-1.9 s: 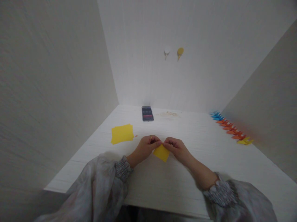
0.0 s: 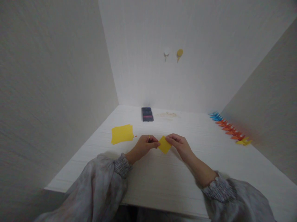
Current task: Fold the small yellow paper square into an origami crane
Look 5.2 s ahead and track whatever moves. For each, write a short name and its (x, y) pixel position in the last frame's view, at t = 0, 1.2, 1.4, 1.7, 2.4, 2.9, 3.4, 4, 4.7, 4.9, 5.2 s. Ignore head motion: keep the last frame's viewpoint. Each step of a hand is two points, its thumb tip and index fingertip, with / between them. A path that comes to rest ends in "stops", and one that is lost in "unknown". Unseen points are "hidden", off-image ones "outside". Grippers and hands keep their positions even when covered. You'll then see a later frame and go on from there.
folded yellow paper: (164, 145) (164, 143) (163, 145) (164, 147) (163, 150) (161, 150) (160, 150) (160, 152) (160, 152) (160, 152) (158, 150)
left hand: (161, 144)/(159, 146) (160, 142)/(159, 144) (158, 137)/(158, 145) (160, 140)/(163, 138) (158, 143)/(160, 142) (161, 144)/(161, 143) (160, 143)/(161, 146) (160, 143)/(161, 146) (161, 143)/(161, 147) (161, 142)/(160, 145) (160, 140)/(159, 143)
right hand: (167, 139)/(166, 141) (167, 138)/(167, 142) (166, 140)/(167, 143) (166, 141)/(167, 144) (164, 142)/(163, 144) (164, 142)/(162, 143) (164, 145)/(162, 143) (166, 149)/(161, 145) (167, 148)/(162, 147) (167, 149)/(161, 146) (165, 143)/(160, 139)

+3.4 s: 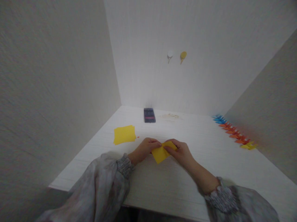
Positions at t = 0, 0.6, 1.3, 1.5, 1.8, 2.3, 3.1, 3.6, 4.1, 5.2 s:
right hand: (166, 147)/(164, 145) (168, 151)/(163, 147) (169, 150)/(164, 149) (169, 151)/(163, 148) (167, 145)/(162, 141) (165, 147)/(164, 150) (165, 147)/(164, 152) stops

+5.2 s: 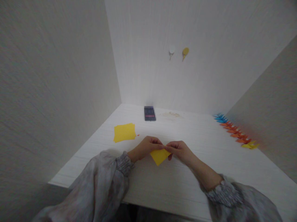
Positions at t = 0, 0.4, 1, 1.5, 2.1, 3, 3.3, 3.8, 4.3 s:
folded yellow paper: (160, 155) (160, 154) (159, 150) (159, 151) (159, 148) (160, 151) (160, 152) (160, 152) (160, 149)
left hand: (165, 147)/(163, 148) (164, 146)/(162, 147) (162, 143)/(160, 144) stops
right hand: (165, 147)/(163, 151) (165, 146)/(163, 151) (172, 137)/(169, 144) (170, 142)/(170, 149) (173, 143)/(169, 142) (169, 143)/(167, 145) (168, 143)/(168, 147) (169, 143)/(172, 146) (170, 140)/(169, 142)

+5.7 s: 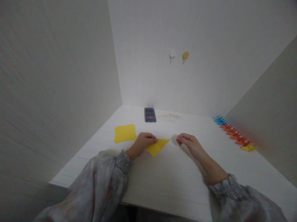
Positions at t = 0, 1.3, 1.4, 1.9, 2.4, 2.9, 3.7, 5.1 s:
folded yellow paper: (157, 146) (165, 153) (163, 156) (164, 152) (163, 148) (162, 160) (165, 153) (164, 142)
left hand: (159, 141)/(157, 141) (161, 142)/(161, 145) (163, 146)/(162, 148) (163, 145)/(162, 147) (163, 142)/(161, 144) (164, 142)/(163, 145) (164, 145)/(161, 148) (163, 139)/(166, 142)
right hand: (177, 138)/(177, 142) (169, 147)/(170, 148) (167, 149)/(167, 150) (169, 142)/(172, 148) (166, 143)/(165, 148) (163, 153)/(163, 155) (166, 147)/(167, 150) (164, 146)/(163, 146)

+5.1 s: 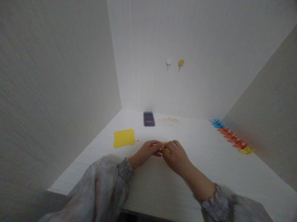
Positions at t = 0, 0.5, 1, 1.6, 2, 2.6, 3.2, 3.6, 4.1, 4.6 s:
folded yellow paper: (164, 147) (165, 143) (164, 150) (160, 154) stops
left hand: (163, 145)/(165, 147) (159, 141)/(161, 141) (162, 146)/(162, 145) (161, 145)/(161, 149) (160, 145)/(160, 149) (160, 144)/(161, 148) (159, 144)/(160, 147) (160, 144)/(160, 147) (160, 144)/(160, 146) (160, 147)/(161, 149)
right hand: (164, 151)/(163, 151) (169, 141)/(173, 137) (166, 146)/(166, 146) (166, 150)/(160, 147) (167, 153)/(160, 147) (169, 153)/(162, 149) (169, 153)/(161, 150) (169, 153)/(160, 149) (169, 153)/(160, 149) (164, 147)/(161, 150)

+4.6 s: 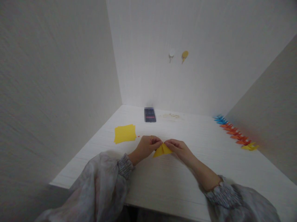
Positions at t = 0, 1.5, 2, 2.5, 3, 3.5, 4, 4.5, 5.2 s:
folded yellow paper: (162, 150) (163, 151) (162, 152) (161, 149) (161, 145) (161, 147) (161, 143) (162, 145) (163, 147)
left hand: (162, 143)/(163, 145) (163, 145)/(162, 145) (163, 145)/(162, 146) (162, 143)/(162, 143) (161, 139)/(160, 140) (162, 141)/(161, 141) (159, 137)/(158, 138) (160, 139)/(160, 140) (162, 142)/(161, 142)
right hand: (166, 143)/(163, 146) (165, 145)/(164, 148) (165, 146)/(163, 148) (167, 145)/(166, 147) (174, 136)/(170, 141) (169, 142)/(169, 148) (178, 137)/(176, 140) (173, 143)/(171, 140) (172, 141)/(168, 144)

